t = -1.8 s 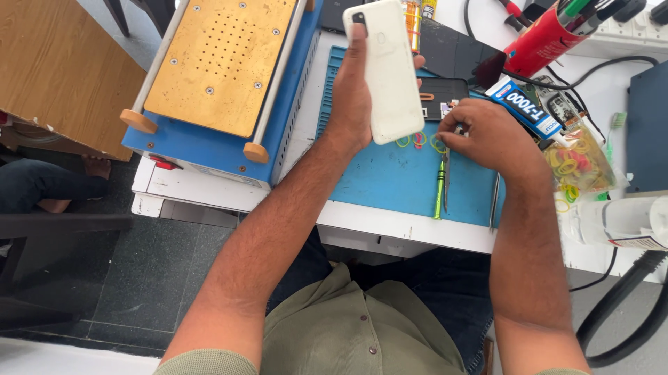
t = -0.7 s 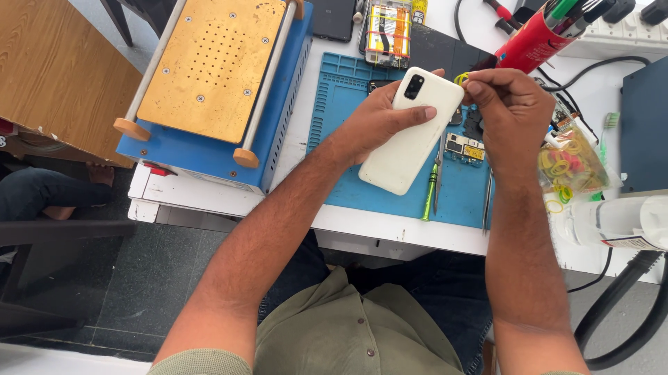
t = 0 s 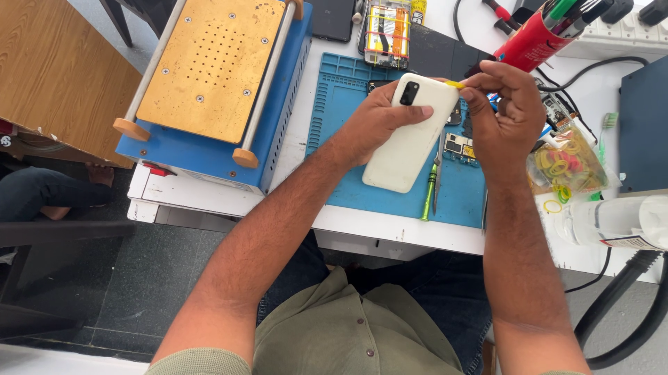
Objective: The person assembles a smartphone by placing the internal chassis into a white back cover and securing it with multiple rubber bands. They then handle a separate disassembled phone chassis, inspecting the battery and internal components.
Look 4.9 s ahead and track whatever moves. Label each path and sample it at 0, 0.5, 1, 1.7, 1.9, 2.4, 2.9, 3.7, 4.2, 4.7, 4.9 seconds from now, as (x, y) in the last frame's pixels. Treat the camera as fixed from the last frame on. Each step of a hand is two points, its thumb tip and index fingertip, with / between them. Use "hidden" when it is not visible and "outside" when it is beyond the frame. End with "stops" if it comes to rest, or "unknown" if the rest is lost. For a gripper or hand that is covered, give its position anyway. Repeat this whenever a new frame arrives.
white smartphone: (410, 133) (386, 93) (374, 81) (374, 85) (383, 84) (433, 136) (357, 61) (395, 105) (410, 135) stops
yellow rubber band: (453, 84) (404, 72) (384, 74) (384, 77) (390, 76) (428, 133) (344, 67) (379, 105) (399, 133) stops
yellow rubber band: hidden hidden hidden hidden hidden hidden (396, 137) (445, 93) (452, 83) stops
left hand: (428, 111)/(433, 99) (379, 60)/(385, 41) (356, 48)/(366, 28) (367, 52)/(360, 21) (368, 52)/(355, 24) (440, 125)/(440, 117) (343, 42)/(347, 28) (406, 78)/(405, 77) (431, 113)/(439, 77) (433, 112)/(435, 92) (432, 113)/(432, 102)
right hand: (463, 90)/(484, 74) (435, 123)/(445, 97) (438, 148)/(434, 117) (407, 144)/(409, 87) (421, 133)/(424, 83) (471, 74)/(497, 52) (387, 143)/(389, 134) (462, 87)/(458, 89) (465, 85)/(463, 83) (462, 88)/(458, 81) (464, 83)/(462, 87)

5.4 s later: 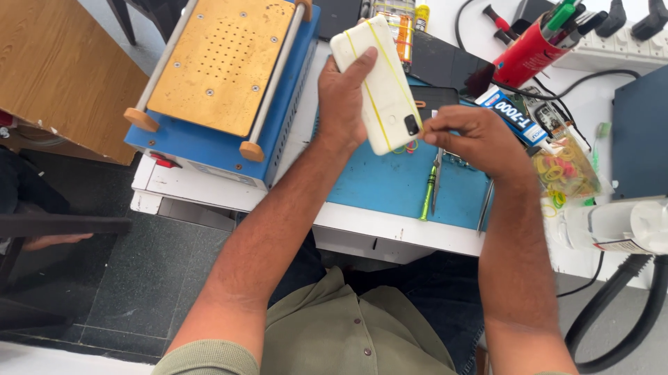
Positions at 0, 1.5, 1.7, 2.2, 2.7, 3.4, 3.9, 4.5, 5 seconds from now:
white smartphone: (378, 86) (386, 105) (389, 108) stops
yellow rubber band: (367, 91) (377, 109) (377, 111) (376, 113) stops
yellow rubber band: (395, 76) (397, 101) (397, 103) stops
left hand: (371, 52)/(373, 44) (337, 39)/(368, 47) (349, 45)/(382, 45) (349, 46)/(379, 49) (356, 48)/(380, 54) (373, 55)/(382, 46) (379, 58)/(382, 48) (382, 59)/(390, 42) (371, 49)/(385, 46)
right hand: (425, 141)/(423, 138) (411, 160)/(397, 133) (412, 160)/(397, 134) (412, 162)/(397, 132) (414, 161)/(397, 132) (423, 134)/(401, 133) (417, 141)/(400, 135) stops

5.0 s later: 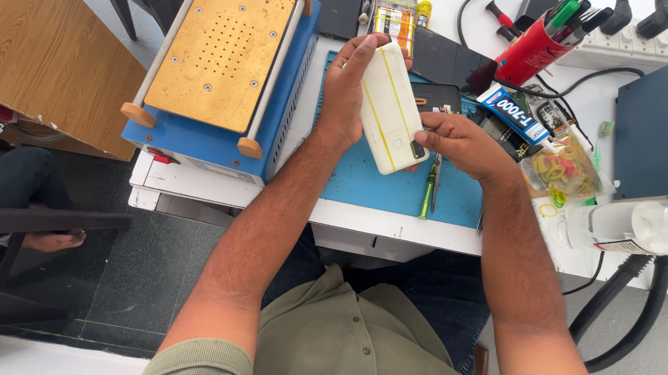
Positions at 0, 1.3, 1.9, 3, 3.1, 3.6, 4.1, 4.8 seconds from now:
white smartphone: (389, 108) (450, 81) (412, 67) (424, 92) (422, 91) (425, 94) (418, 88) (401, 77)
yellow rubber band: (376, 115) (451, 97) (423, 71) (434, 99) (433, 98) (439, 100) (431, 93) (413, 83)
yellow rubber band: (399, 103) (450, 68) (405, 65) (418, 91) (418, 91) (414, 93) (407, 87) (395, 78)
yellow rubber band: hidden (397, 144) (397, 144) (453, 89) (453, 86) (463, 99) (458, 93) (422, 92)
left hand: (372, 45)/(386, 41) (373, 46)/(415, 68) (390, 58)/(428, 66) (426, 95)/(442, 97) (426, 95)/(438, 98) (416, 98)/(451, 100) (412, 94)/(453, 85) (407, 74)/(427, 68)
right hand: (416, 136)/(401, 137) (503, 66)/(509, 49) (442, 89)/(441, 86) (454, 83)/(458, 88) (455, 83)/(458, 88) (478, 81)/(465, 92) (483, 96)/(473, 93) (430, 128)/(426, 114)

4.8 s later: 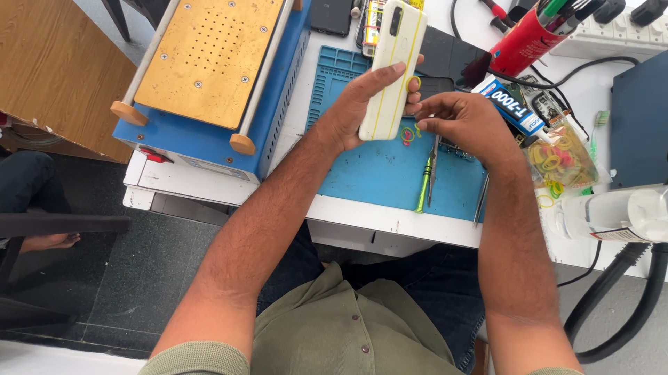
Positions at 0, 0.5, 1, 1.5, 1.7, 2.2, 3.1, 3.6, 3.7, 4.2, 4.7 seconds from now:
white smartphone: (394, 70) (403, 79) (411, 87) (415, 73) (428, 102) (393, 55) (411, 141) (410, 138) (415, 126) (417, 107) (417, 104)
yellow rubber band: (405, 75) (416, 85) (421, 90) (428, 87) hidden hidden hidden (413, 144) (421, 133) (430, 117) (429, 113)
yellow rubber band: (387, 71) (398, 79) (406, 86) (433, 56) hidden hidden hidden (402, 138) (408, 123) (408, 103) (405, 100)
yellow rubber band: (414, 84) (426, 98) (440, 105) (476, 70) (460, 91) (433, 69) (440, 126) (433, 127) (431, 116) (430, 96) (428, 94)
left hand: (398, 66)/(419, 60) (410, 78)/(430, 72) (414, 103)/(438, 73) (408, 94)/(417, 34) (412, 100)/(455, 73) (412, 72)/(403, 19) (417, 156)/(424, 145) (422, 150)/(423, 145) (426, 129)/(440, 131) (393, 65)/(457, 91) (388, 66)/(450, 90)
right hand: (424, 121)/(420, 107) (434, 88)/(434, 88) (481, 98)/(459, 105) (448, 105)/(472, 54) (447, 107)/(454, 78) (556, 139)/(523, 135) (427, 146)/(431, 117) (435, 134)/(445, 75) (453, 114)/(472, 55) (457, 107)/(467, 65) (456, 109)/(454, 69)

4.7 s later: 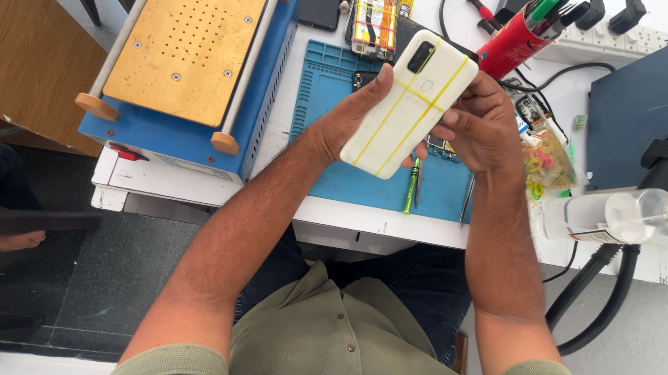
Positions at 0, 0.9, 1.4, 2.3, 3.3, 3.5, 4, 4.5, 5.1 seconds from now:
white smartphone: (409, 105) (392, 91) (399, 143) (398, 143) (394, 106) (400, 106) (393, 139) (390, 147) (395, 122)
yellow rubber band: (422, 116) (405, 96) (406, 154) (408, 155) (407, 108) (414, 106) (403, 148) (398, 162) (409, 131)
yellow rubber band: (398, 101) (383, 91) (387, 145) (392, 144) (375, 105) (383, 106) (387, 138) (385, 145) (389, 120)
yellow rubber band: (421, 96) (403, 79) (416, 143) (413, 135) (394, 91) (399, 94) (407, 131) (409, 143) (406, 111)
green rubber band: hidden hidden (436, 94) (429, 106) (461, 80) (482, 58) (447, 103) (435, 118) (424, 82)
left hand: (382, 66)/(442, 92) (376, 54)/(423, 78) (421, 130)/(416, 149) (413, 90)/(429, 144) (356, 38)/(444, 76) (355, 47)/(441, 80) (411, 83)/(427, 139) (419, 92)/(429, 149) (393, 57)/(437, 105)
right hand: (449, 112)/(448, 71) (409, 117)/(406, 95) (446, 95)/(449, 94) (430, 112)/(440, 104) (558, 99)/(541, 119) (539, 91)/(552, 40) (461, 113)/(423, 83) (432, 118)/(421, 110) (448, 94)/(448, 78)

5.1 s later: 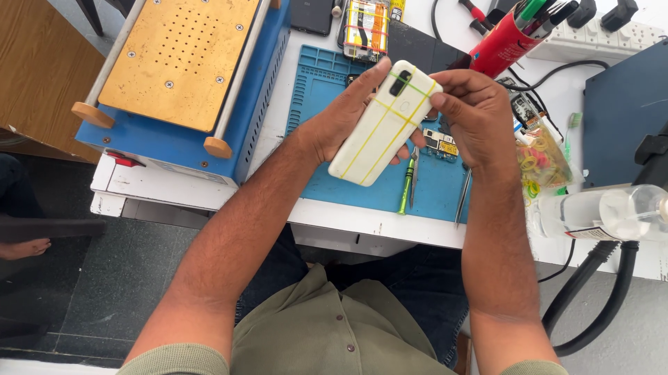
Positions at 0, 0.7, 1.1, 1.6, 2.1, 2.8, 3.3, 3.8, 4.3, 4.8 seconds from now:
white smartphone: (385, 124) (347, 59) (355, 65) (375, 81) (387, 92) (384, 81) (416, 62) (428, 116) (430, 115) (418, 122)
yellow rubber band: (399, 132) (362, 59) (369, 64) (388, 85) (401, 96) (398, 81) (421, 49) (422, 112) (423, 110) (406, 115)
yellow rubber band: (379, 122) (337, 63) (348, 66) (364, 81) (376, 91) (371, 81) (415, 77) (439, 129) (441, 129) (431, 131)
yellow rubber band: (396, 112) (341, 35) (352, 41) (378, 59) (394, 72) (387, 59) (401, 57) (409, 134) (411, 135) (399, 147)
green rubber band: (411, 84) (332, 8) (347, 11) (383, 29) (403, 42) (390, 22) (375, 48) (389, 154) (391, 154) (378, 166)
yellow rubber band: hidden (396, 144) (391, 141) (417, 99) (428, 79) (462, 73) (477, 64) (492, 56) (495, 56) (482, 64)
left hand: (380, 60)/(426, 107) (341, 44)/(368, 34) (356, 49)/(378, 49) (375, 62)/(400, 67) (392, 75)/(410, 83) (346, 41)/(414, 51) (334, 52)/(413, 55) (403, 91)/(440, 122) (401, 116)/(443, 129) (411, 108)/(436, 137)
right hand: (437, 95)/(436, 79) (392, 136)/(389, 128) (392, 139)/(394, 133) (424, 98)/(422, 94) (431, 80)/(432, 71) (460, 91)/(440, 54) (476, 64)/(465, 62) (487, 63)/(479, 58) (489, 62)/(479, 58) (487, 65)/(472, 58)

